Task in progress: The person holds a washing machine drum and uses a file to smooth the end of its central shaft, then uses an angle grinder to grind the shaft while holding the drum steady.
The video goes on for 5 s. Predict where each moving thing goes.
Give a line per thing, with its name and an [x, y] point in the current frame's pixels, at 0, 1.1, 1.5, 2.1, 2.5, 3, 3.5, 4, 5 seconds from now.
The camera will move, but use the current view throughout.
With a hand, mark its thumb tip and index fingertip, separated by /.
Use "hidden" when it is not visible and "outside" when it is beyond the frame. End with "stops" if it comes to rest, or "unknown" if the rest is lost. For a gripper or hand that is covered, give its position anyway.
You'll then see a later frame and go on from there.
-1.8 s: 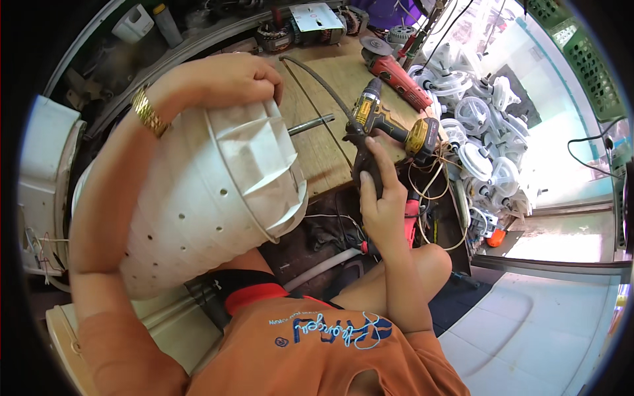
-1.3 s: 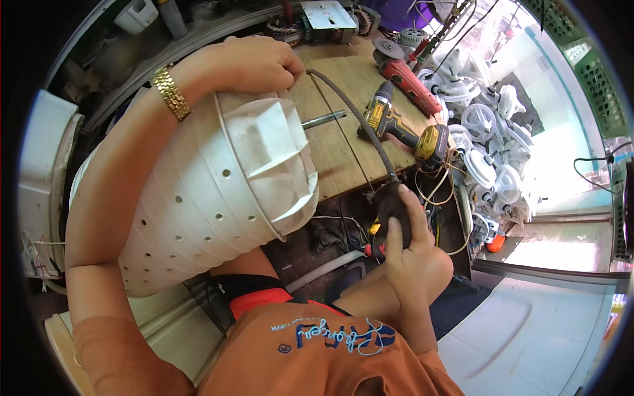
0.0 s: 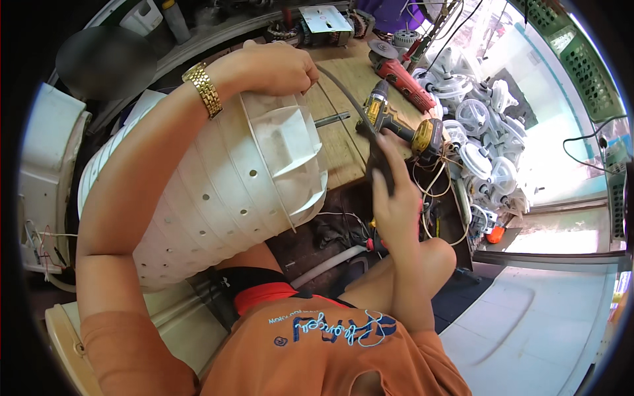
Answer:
hacksaw with dark cloth-wrapped handle: [357, 124] [353, 118] [360, 139] [352, 100] [356, 110] [373, 148] [354, 100] [364, 134] [353, 106]
left hand: [293, 87]/[293, 95] [294, 87]/[292, 95] [283, 83]/[283, 93] [297, 79]/[291, 87] [297, 78]/[294, 88] [286, 84]/[277, 93] [298, 80]/[292, 87] [286, 81]/[280, 88] [294, 78]/[292, 87]
right hand: [380, 173]/[382, 139] [373, 175]/[374, 143] [387, 195]/[391, 163] [370, 156]/[374, 124] [375, 159]/[381, 124] [399, 211]/[404, 178] [373, 151]/[376, 118] [388, 190]/[390, 154] [371, 152]/[374, 119]

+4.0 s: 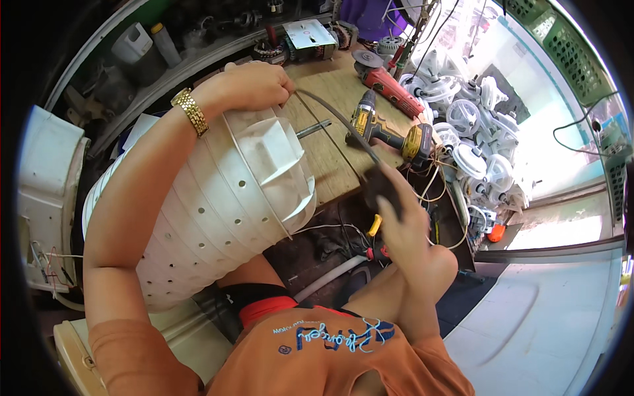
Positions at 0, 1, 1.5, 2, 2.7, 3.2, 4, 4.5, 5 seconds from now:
hacksaw with dark cloth-wrapped handle: [352, 147] [340, 120] [355, 153] [341, 108] [338, 108] [336, 131] [357, 146] [345, 118] [326, 101]
left hand: [275, 100]/[271, 107] [282, 97]/[282, 105] [272, 100]/[266, 108] [286, 95]/[280, 102] [292, 103]/[297, 107] [274, 102]/[276, 106] [275, 100]/[277, 108] [292, 98]/[284, 105] [275, 97]/[282, 95]
right hand: [379, 199]/[379, 164] [361, 163]/[361, 130] [382, 196]/[382, 159] [360, 143]/[361, 111] [360, 153]/[364, 119] [370, 182]/[371, 146] [385, 197]/[389, 161] [364, 157]/[368, 124] [348, 144]/[353, 110]

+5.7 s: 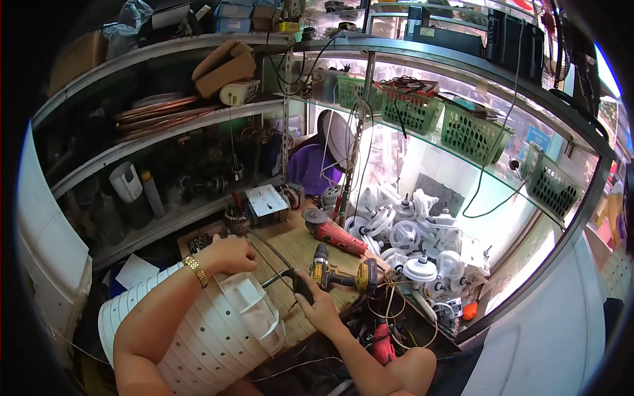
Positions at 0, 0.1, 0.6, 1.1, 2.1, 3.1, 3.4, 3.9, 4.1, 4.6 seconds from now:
white perforated washing machine drum: [198, 327] [197, 326] [195, 336] [199, 335] [208, 338] [207, 338] [203, 339] [209, 335] [201, 339] [209, 338]
hacksaw with dark cloth-wrapped handle: [282, 266] [282, 264] [279, 266] [287, 272] [294, 270] [292, 274] [309, 296] [294, 269] [308, 295] [293, 272]
left hand: [250, 270]/[246, 268] [250, 267]/[248, 264] [250, 268]/[242, 264] [251, 267]/[244, 264] [262, 275]/[253, 274] [261, 278]/[251, 276] [258, 281]/[247, 279] [263, 276]/[252, 273] [256, 279]/[246, 276] [264, 278]/[254, 275]
right hand: [297, 298]/[299, 273] [296, 297]/[298, 271] [295, 298]/[295, 272] [307, 299]/[303, 275] [317, 304]/[313, 281] [320, 314]/[315, 291] [330, 324]/[326, 301] [316, 305]/[313, 282] [326, 320]/[323, 297] [315, 304]/[312, 281]

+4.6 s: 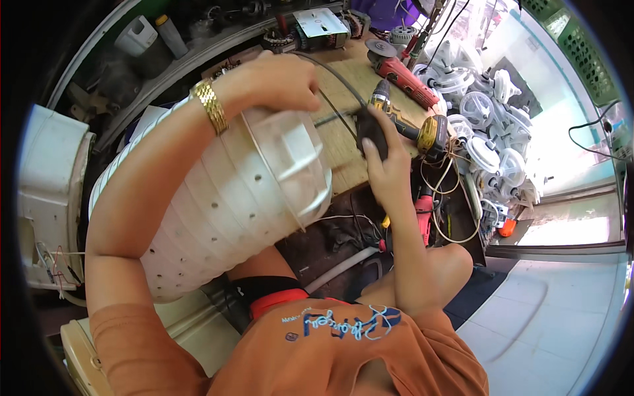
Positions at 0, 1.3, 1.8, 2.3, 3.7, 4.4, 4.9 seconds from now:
white perforated washing machine drum: [212, 198] [202, 200] [212, 200] [205, 198] [192, 181] [199, 177] [205, 191]
hacksaw with dark cloth-wrapped handle: [347, 103] [369, 143] [349, 109] [341, 113] [350, 120] [353, 123] [358, 108]
left hand: [301, 106]/[286, 102] [289, 101]/[273, 99] [301, 106]/[285, 103] [305, 120]/[288, 116] [296, 103]/[283, 102] [299, 108]/[288, 104] [300, 103]/[288, 100]
right hand: [369, 154]/[372, 120] [383, 182]/[391, 150] [369, 156]/[375, 122] [366, 164]/[370, 129] [376, 179]/[382, 142] [375, 180]/[383, 143] [370, 165]/[378, 130]

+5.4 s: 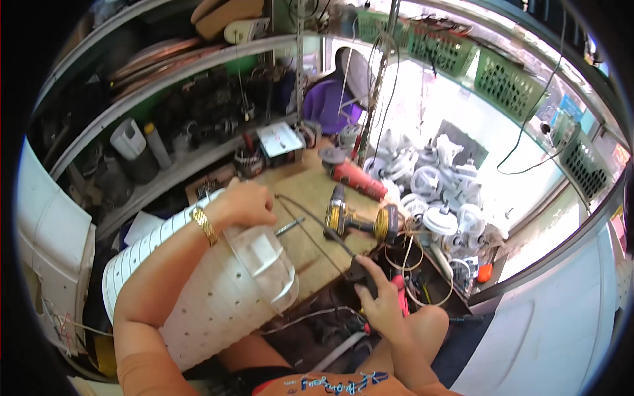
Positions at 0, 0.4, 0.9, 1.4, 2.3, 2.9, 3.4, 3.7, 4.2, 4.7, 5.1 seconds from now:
white perforated washing machine drum: [203, 289] [202, 293] [217, 289] [210, 289] [219, 286] [208, 289] [217, 283] [213, 289] [213, 288] [220, 299] [220, 298]
hacksaw with dark cloth-wrapped handle: [332, 242] [323, 235] [318, 216] [332, 242] [317, 219] [332, 253] [316, 219] [317, 236] [376, 233] [352, 271] [357, 277]
left hand: [269, 221]/[260, 218] [273, 221]/[264, 218] [283, 226]/[272, 223] [274, 220]/[262, 218] [284, 224]/[271, 222] [281, 227]/[268, 225] [282, 224]/[271, 222] [284, 226]/[272, 225] [293, 239]/[281, 239] [280, 205]/[270, 189] [283, 217]/[276, 209]
right hand: [351, 282]/[352, 254] [347, 272]/[348, 245] [336, 256]/[334, 230] [351, 280]/[350, 252] [337, 260]/[336, 232] [352, 283]/[350, 256] [339, 261]/[338, 234] [339, 267]/[337, 241] [378, 296]/[389, 274] [375, 319]/[370, 315] [391, 320]/[378, 318]

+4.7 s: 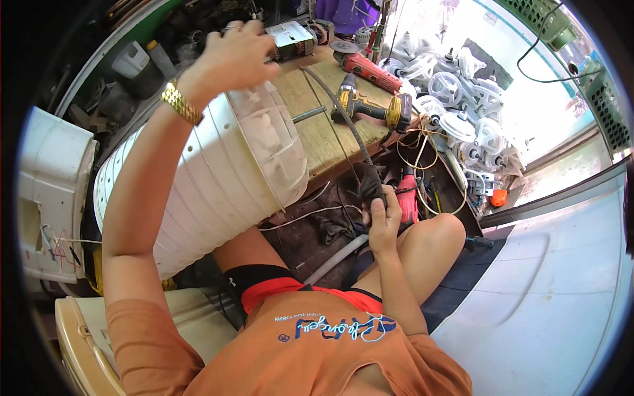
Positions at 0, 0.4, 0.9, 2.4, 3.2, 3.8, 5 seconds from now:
white perforated washing machine drum: [203, 174] [205, 176] [203, 172] [203, 161] [198, 160] [201, 162] [208, 160]
hacksaw with dark cloth-wrapped handle: [348, 139] [354, 146] [346, 145] [333, 109] [316, 122] [319, 117] [324, 111]
left hand: [268, 68]/[258, 56] [272, 82]/[267, 80] [266, 89]/[265, 83] [263, 78]/[263, 78] [260, 72]/[251, 80] [268, 75]/[262, 78] [273, 74]/[270, 73]
right hand: [373, 197]/[368, 194] [392, 199]/[377, 198] [386, 205]/[371, 206] [369, 168]/[360, 169] [349, 169]/[345, 175] [348, 155]/[345, 159] [349, 144]/[351, 141]

